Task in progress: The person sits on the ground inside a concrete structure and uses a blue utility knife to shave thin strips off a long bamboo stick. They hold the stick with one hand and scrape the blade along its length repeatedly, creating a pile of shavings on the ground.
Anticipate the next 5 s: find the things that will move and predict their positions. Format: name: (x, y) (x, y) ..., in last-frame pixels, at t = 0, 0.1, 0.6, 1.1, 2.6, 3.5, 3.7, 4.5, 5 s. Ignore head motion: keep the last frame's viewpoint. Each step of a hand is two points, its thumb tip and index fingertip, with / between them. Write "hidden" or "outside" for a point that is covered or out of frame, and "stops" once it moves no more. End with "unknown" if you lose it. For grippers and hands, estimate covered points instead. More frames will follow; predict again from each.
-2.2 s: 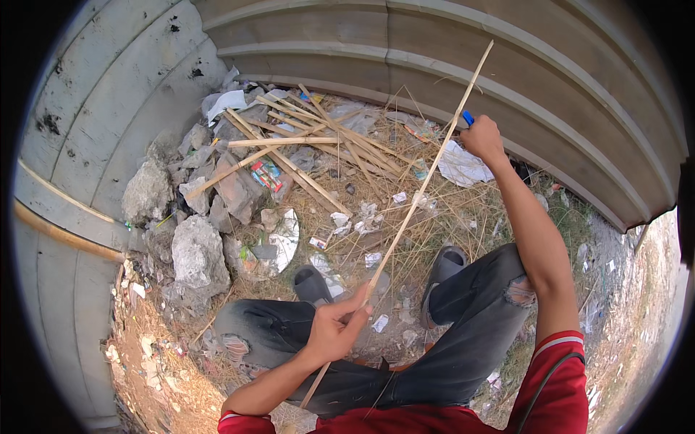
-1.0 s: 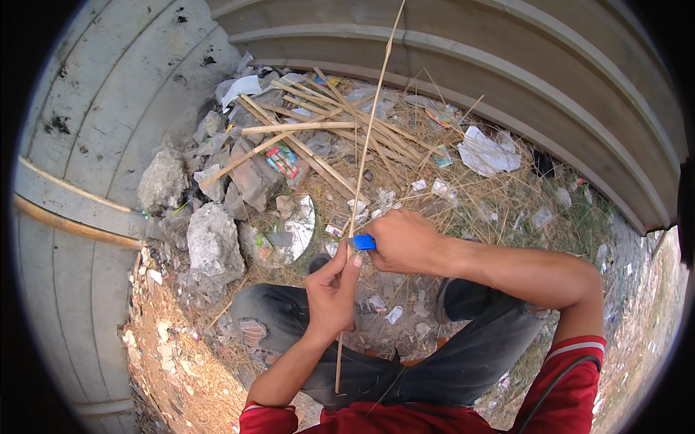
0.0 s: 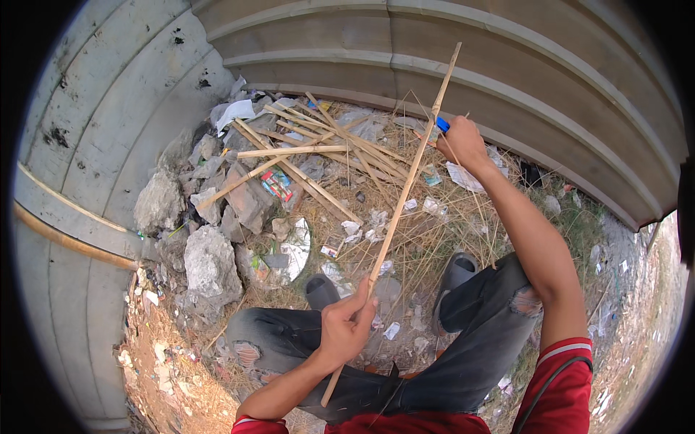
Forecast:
long bamboo stick: (393, 225) (395, 233) (414, 229) (419, 217) (362, 247) (352, 243) (349, 243) (367, 235) (358, 214)
blue utility knife: (444, 127) (452, 130) (501, 143) (473, 139) (394, 152) (494, 143) (452, 141) (391, 204) (383, 208)
left hand: (373, 303)/(367, 278) (376, 306)/(371, 280) (371, 325)/(373, 300) (381, 319)/(388, 296) (359, 271)/(364, 249) (339, 293)/(351, 272) (339, 285)/(356, 269) (362, 268)/(376, 251) (358, 227)/(361, 205)
right hand: (446, 141)/(449, 140) (458, 136)/(463, 136) (490, 112)/(482, 119) (450, 116)/(441, 125) (401, 165)/(404, 162) (492, 153)/(498, 155) (438, 155)/(453, 158) (367, 221)/(379, 222) (382, 215)/(388, 212)

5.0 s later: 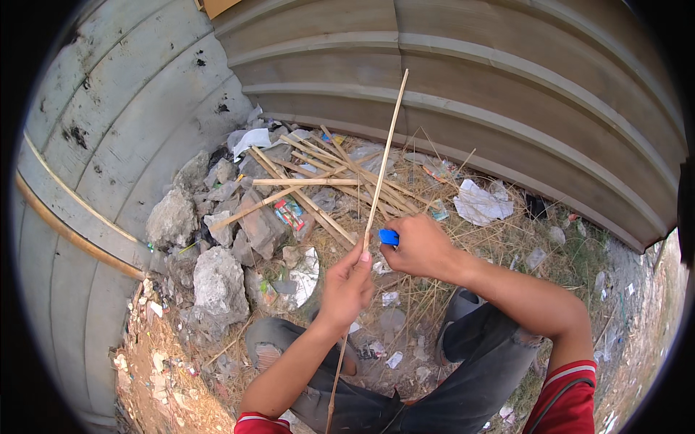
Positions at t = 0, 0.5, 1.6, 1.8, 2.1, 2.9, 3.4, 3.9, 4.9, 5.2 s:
long bamboo stick: (367, 242) (387, 262) (365, 266) (380, 262) (382, 258) (385, 272) (379, 266) (372, 270) stops
blue utility knife: (391, 238) (419, 183) (438, 199) (423, 203) (425, 201) (440, 183) (417, 213) (394, 249) (395, 254) (391, 258)
left hand: (366, 254)/(371, 235) (387, 273)/(392, 259) (361, 290)/(362, 272) (376, 289)/(376, 269) (376, 285)/(377, 265) (376, 295)/(384, 281) (370, 290)/(379, 276) (365, 292)/(373, 275) stops
right hand: (389, 244)/(395, 242) (423, 197)/(426, 196) (407, 202)/(413, 212) (391, 207)/(392, 214) (409, 205)/(417, 212) (434, 178)/(446, 198) (410, 209)/(424, 226) (385, 253)/(398, 262) (376, 262)/(400, 265) (371, 273)/(398, 266)

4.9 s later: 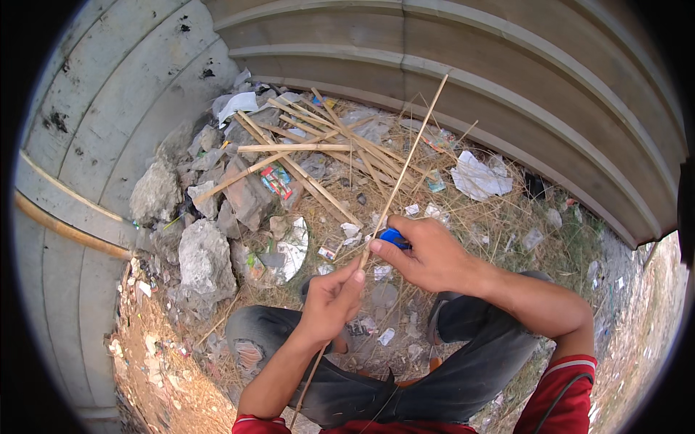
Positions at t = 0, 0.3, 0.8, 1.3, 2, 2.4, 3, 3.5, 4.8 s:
long bamboo stick: (369, 247) (366, 248) (374, 248) (372, 244) (371, 249) (368, 238) (357, 237) (361, 242) (364, 242)
blue utility knife: (394, 238) (389, 241) (389, 252) (396, 242) (388, 251) (386, 235) (397, 233) (374, 254) (377, 258)
left hand: (361, 274)/(369, 254) (359, 275)/(366, 254) (363, 282)/(369, 262) (363, 275)/(370, 250) (364, 278)/(373, 259) (363, 269)/(369, 244) (351, 258)/(362, 234) (369, 260)/(374, 255) (378, 266)/(362, 233)
right hand: (373, 248)/(399, 249) (368, 260)/(397, 250) (362, 259)/(397, 269) (372, 254)/(402, 263) (364, 263)/(394, 266) (377, 230)/(392, 259) (404, 250)/(404, 236) (381, 266)/(389, 249) (388, 267)/(390, 256)

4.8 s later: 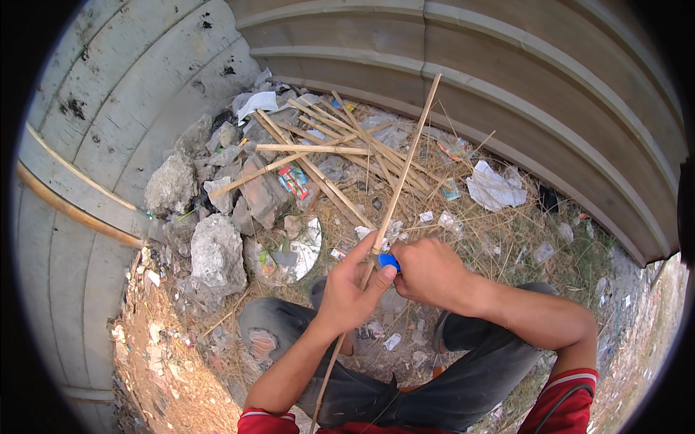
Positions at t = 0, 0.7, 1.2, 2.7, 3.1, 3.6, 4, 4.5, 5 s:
long bamboo stick: (378, 245) (366, 244) (363, 240) (356, 246) (364, 240) (370, 235) (390, 242) (369, 240) (385, 261)
blue utility knife: (390, 261) (389, 269) (378, 263) (373, 259) (425, 157) (440, 182) (432, 190) (393, 255) (452, 167)
left hand: (390, 269)/(376, 235) (379, 263)/(374, 235) (371, 259)/(370, 237) (367, 257)/(365, 240) (363, 257)/(375, 247) (356, 255)/(384, 265) (378, 264)/(400, 261) (363, 260)/(367, 240) (380, 282)/(390, 267)
right hand: (400, 271)/(403, 261) (390, 285)/(393, 279) (393, 281)/(397, 262) (394, 272)/(398, 258) (429, 180)/(436, 172) (408, 198)/(413, 201) (405, 208)/(417, 205) (389, 265)/(410, 256) (452, 160)/(467, 171)

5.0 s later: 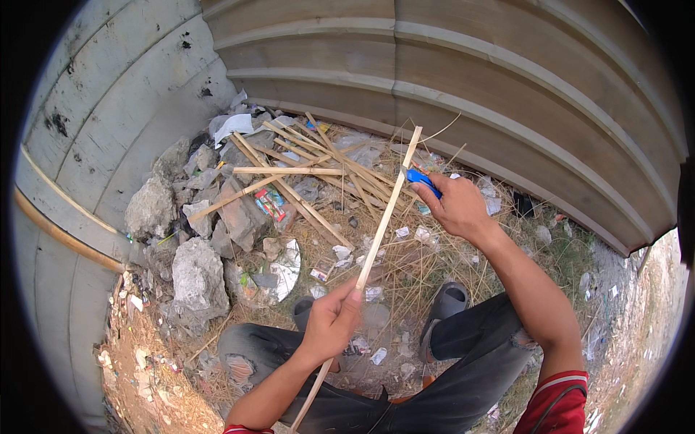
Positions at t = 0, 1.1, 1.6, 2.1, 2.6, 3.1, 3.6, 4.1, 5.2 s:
long bamboo stick: (364, 276) (374, 283) (386, 287) (339, 287) (345, 294) (340, 300) (379, 287) (367, 277) (345, 276)
blue utility knife: (424, 181) (451, 167) (470, 164) (390, 225) (405, 177) (424, 183) (450, 170) (438, 177) (391, 229)
left hand: (361, 296)/(370, 281) (363, 310)/(366, 289) (363, 318)/(373, 304) (352, 280)/(348, 256) (357, 293)/(352, 268) (349, 303)/(343, 281) (372, 325)/(372, 286) (361, 310)/(358, 282) (344, 298)/(349, 288)
right hand: (423, 175)/(439, 184) (431, 172)/(441, 185) (447, 163)/(446, 177) (389, 232)/(400, 232) (418, 181)/(428, 185) (396, 195)/(400, 208) (429, 161)/(424, 171) (409, 189)/(414, 195) (381, 233)/(405, 236)

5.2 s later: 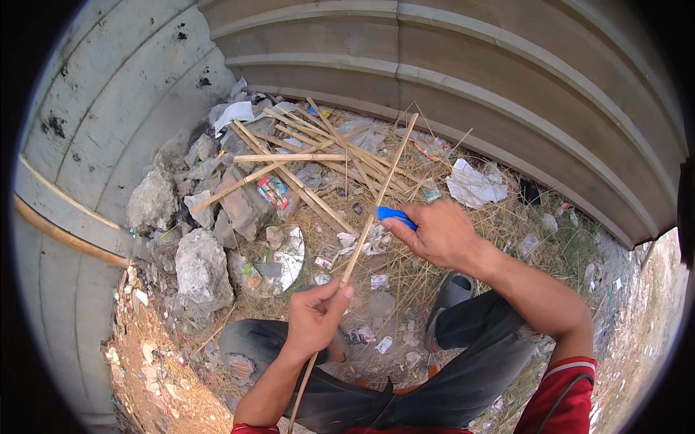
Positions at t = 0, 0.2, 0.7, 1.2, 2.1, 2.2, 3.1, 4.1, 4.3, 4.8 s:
long bamboo stick: (350, 268) (343, 270) (360, 266) (348, 258) (360, 271) (356, 268) (346, 260) (338, 264) (337, 258) (349, 265)
blue utility knife: (397, 218) (385, 222) (456, 139) (374, 254) (422, 164) (407, 206) (392, 222) (407, 188) (430, 165) (418, 170)
left hand: (349, 291)/(353, 280) (346, 292)/(350, 280) (347, 297)/(357, 288) (337, 280)/(355, 279) (345, 294)/(360, 301) (347, 295)/(362, 290) (338, 289)/(349, 283) (326, 298)/(331, 286) (327, 299)/(333, 288) (336, 297)/(341, 288)
right hand: (387, 223)/(412, 226) (385, 223)/(410, 229) (455, 142)/(466, 170) (367, 267)/(394, 254) (397, 195)/(425, 196) (391, 220)/(419, 217) (381, 241)/(410, 236) (400, 195)/(426, 198) (423, 168)/(446, 180) (403, 184)/(422, 194)

